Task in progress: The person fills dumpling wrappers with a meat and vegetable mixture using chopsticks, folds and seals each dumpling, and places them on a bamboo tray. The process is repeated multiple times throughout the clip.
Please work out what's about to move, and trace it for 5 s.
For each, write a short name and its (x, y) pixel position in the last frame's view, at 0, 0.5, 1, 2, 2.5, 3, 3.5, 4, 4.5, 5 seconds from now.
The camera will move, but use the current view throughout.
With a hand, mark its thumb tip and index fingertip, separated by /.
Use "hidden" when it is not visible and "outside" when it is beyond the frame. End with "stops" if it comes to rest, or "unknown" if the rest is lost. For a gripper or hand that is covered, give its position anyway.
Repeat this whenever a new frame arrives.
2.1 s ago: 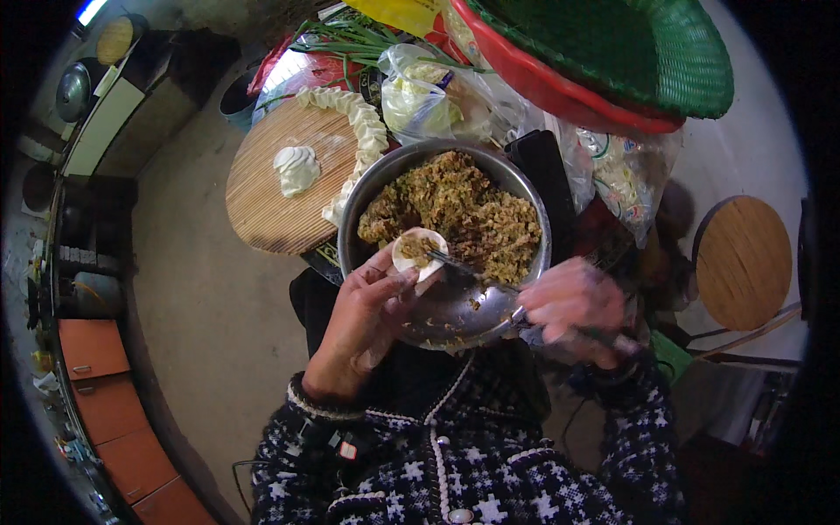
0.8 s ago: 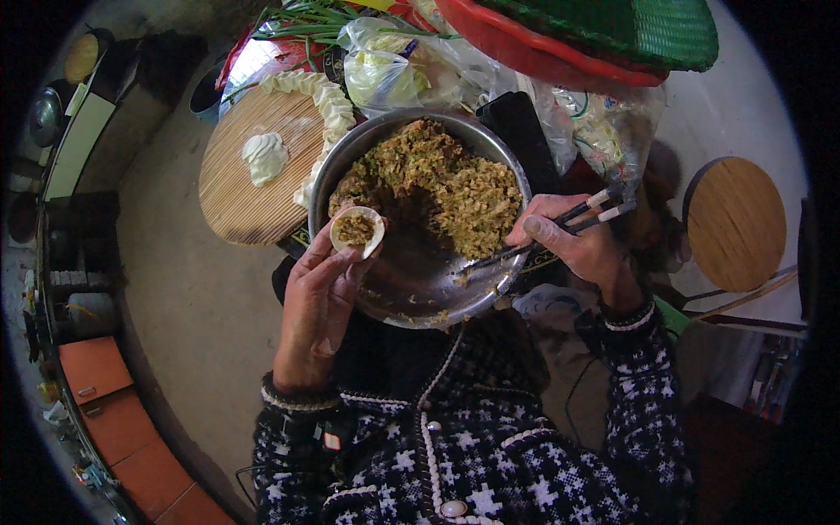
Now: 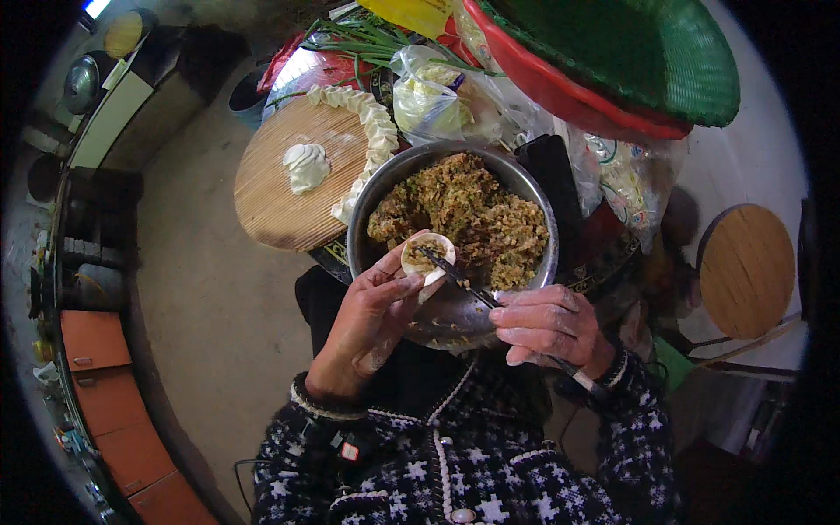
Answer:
pair of black chopsticks: (505, 316) (520, 263) (524, 253) (541, 240) (593, 247) (521, 259) (502, 275) (514, 281) (510, 286) (501, 289)
white dumpling wrapper: (428, 257) (427, 258) (432, 256) (425, 252) (422, 246) (425, 261) (426, 269) (426, 269) (420, 272) (419, 273)
left hand: (421, 279)/(424, 236) (420, 286)/(425, 232) (423, 283)/(431, 235) (419, 281)/(427, 228) (435, 281)/(422, 224) (429, 278)/(426, 239) (432, 285)/(432, 250) (428, 281)/(429, 250) (430, 283)/(431, 259) (424, 279)/(427, 261)
right hand: (504, 358)/(509, 332) (570, 236)/(537, 261) (574, 220)/(550, 245) (594, 209)/(571, 232) (627, 207)/(595, 238) (458, 281)/(460, 238) (456, 269)/(467, 261) (455, 279)/(455, 259) (451, 281)/(453, 266) (448, 278)/(458, 263)

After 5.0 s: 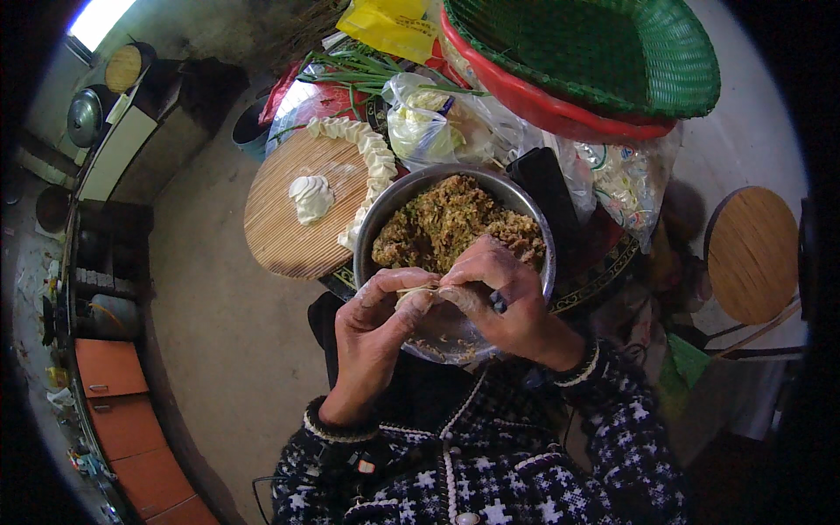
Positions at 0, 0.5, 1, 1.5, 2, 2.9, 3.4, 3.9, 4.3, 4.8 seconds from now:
pair of black chopsticks: (497, 302) (493, 301) (511, 293) (513, 295) (497, 307) (464, 301) (462, 290) (534, 263) (535, 279) (539, 278)
white dumpling wrapper: (419, 293) (423, 290) (426, 285) (432, 294) (428, 303) (421, 304) (403, 294) (316, 256) (341, 249) (338, 248)
left hand: (424, 298)/(426, 281) (412, 291)/(417, 275) (413, 296)/(413, 274) (412, 299)/(409, 289) (417, 308)/(415, 288) (407, 289)/(411, 286) (390, 278)/(398, 274) (315, 250)/(320, 246) (336, 241)/(340, 237) (299, 187)/(290, 199)
right hand: (447, 296)/(454, 280) (444, 297)/(446, 282) (457, 289)/(456, 274) (456, 292)/(456, 279) (445, 311)/(440, 287) (429, 290)/(432, 277) (426, 282)/(429, 277) (559, 219)/(533, 237) (530, 261)/(529, 269) (542, 271)/(536, 270)

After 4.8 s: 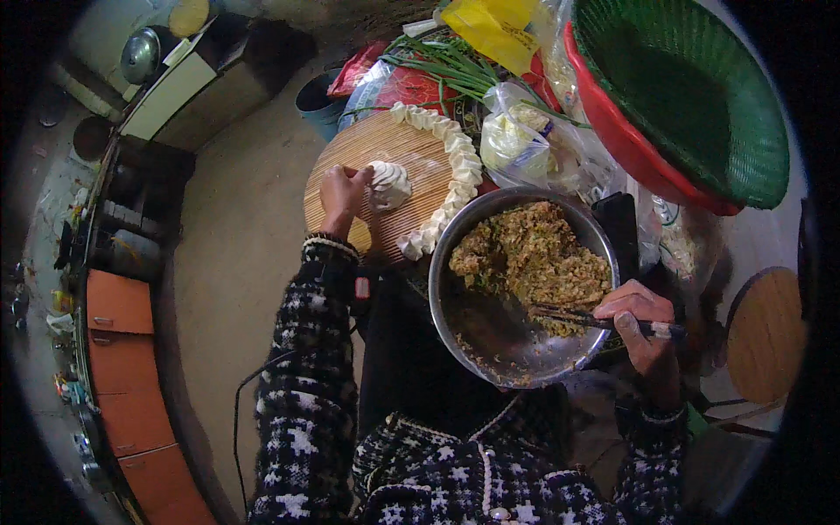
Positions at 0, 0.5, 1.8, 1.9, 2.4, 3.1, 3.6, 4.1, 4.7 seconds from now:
pair of black chopsticks: (606, 322) (608, 352) (618, 331) (619, 326) (596, 352) (607, 298) (613, 303) (637, 287) (617, 300)
white dumpling wrapper: hidden (377, 177) (459, 282) (476, 286) (519, 297) (516, 293) (516, 301) (507, 292) (519, 300)
left hand: (369, 169)/(355, 179) (367, 167)/(362, 178) (450, 275)/(463, 262) (468, 285)/(479, 267) (515, 310)/(523, 273) (501, 300)/(512, 273) (502, 305)/(517, 282) (494, 294)/(507, 274) (501, 303)/(516, 281)
right hand: (611, 316)/(604, 313) (582, 353)/(580, 340) (615, 316)/(610, 323) (629, 299)/(618, 314) (605, 391)/(609, 369) (662, 288)/(637, 302) (658, 294)/(634, 303) (682, 270)/(663, 278) (664, 269)/(645, 286)

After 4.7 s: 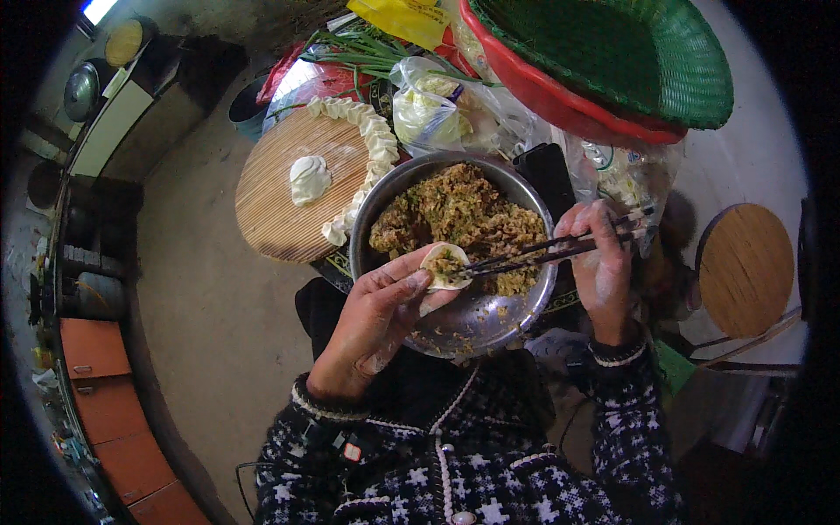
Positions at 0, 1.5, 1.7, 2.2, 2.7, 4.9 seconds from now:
pair of black chopsticks: (554, 249) (536, 258) (531, 262) (508, 262) (513, 261) (513, 295)
white dumpling wrapper: (446, 266) (425, 261) (423, 262) (419, 264) (432, 265) (440, 270)
left hand: (425, 272)/(440, 248) (446, 282)/(428, 239) (448, 282)/(432, 235) (450, 291)/(426, 232) (450, 286)/(436, 241) (422, 279)/(418, 257)
right hand: (601, 208)/(584, 230) (519, 232)/(496, 242) (497, 242)/(483, 243) (466, 250)/(459, 254) (458, 262)/(458, 262) (466, 286)/(465, 265)

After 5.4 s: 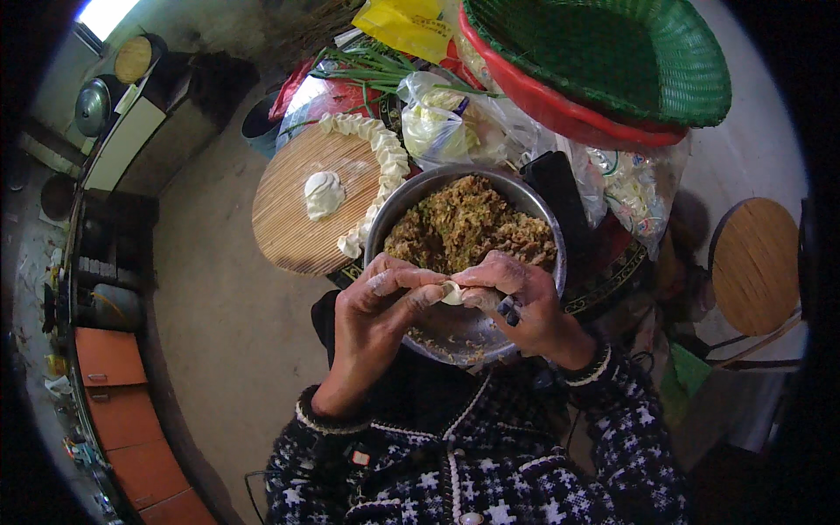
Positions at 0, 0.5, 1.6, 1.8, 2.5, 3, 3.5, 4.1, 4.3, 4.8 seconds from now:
pair of black chopsticks: (505, 311) (475, 330) (557, 266) (552, 278) (552, 288) (567, 304) stops
white dumpling wrapper: (450, 293) (454, 306) (337, 252) stops
left hand: (438, 294)/(439, 280) (446, 298)/(445, 296) (336, 250)/(338, 243) (334, 248)/(337, 244) (314, 192)/(314, 191) (298, 188)/(298, 188) (281, 188)/(287, 193) (255, 224)/(266, 218) (248, 225)/(252, 230) (321, 186)/(315, 186)
right hand: (471, 301)/(461, 283) (461, 316)/(458, 292) (556, 239)/(544, 257) (531, 268)/(529, 274) (526, 294)/(523, 289) (529, 309)/(522, 299) (528, 304)/(523, 296) stops

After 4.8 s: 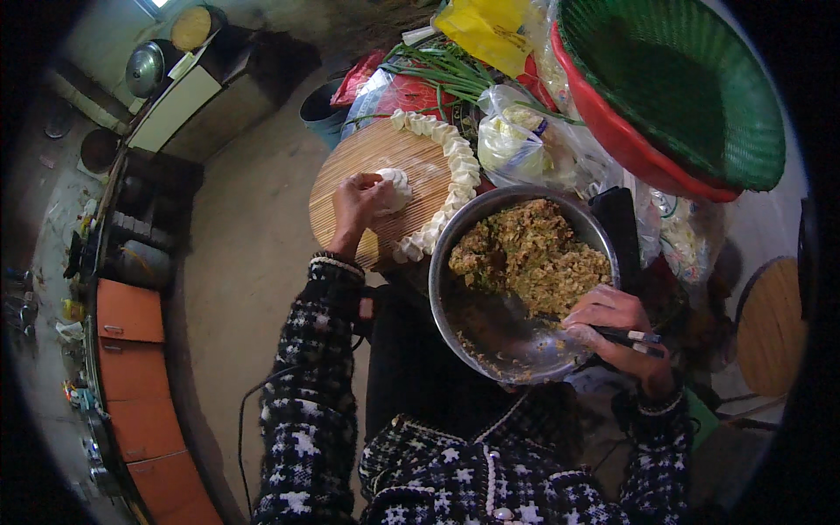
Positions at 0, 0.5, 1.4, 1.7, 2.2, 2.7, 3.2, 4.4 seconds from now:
pair of black chopsticks: (614, 336) (625, 331) (615, 328) (627, 316) (623, 325) (585, 342) (616, 309) (607, 285)
white dumpling wrapper: (388, 184) (400, 206) (434, 272) (461, 281) (472, 293) (512, 293) (503, 278) (520, 292)
left hand: (386, 182)/(380, 180) (348, 181)/(351, 180) (422, 260)/(440, 254) (449, 266)/(464, 255) (462, 279)/(477, 266) (506, 310)/(513, 266) (495, 293)/(499, 261) (508, 308)/(518, 267)
right hand: (577, 331)/(575, 323) (590, 335)/(586, 325) (588, 335)/(583, 329) (599, 320)/(595, 314) (612, 314)/(597, 328) (574, 374)/(580, 349) (655, 306)/(625, 306) (651, 261)/(624, 282)

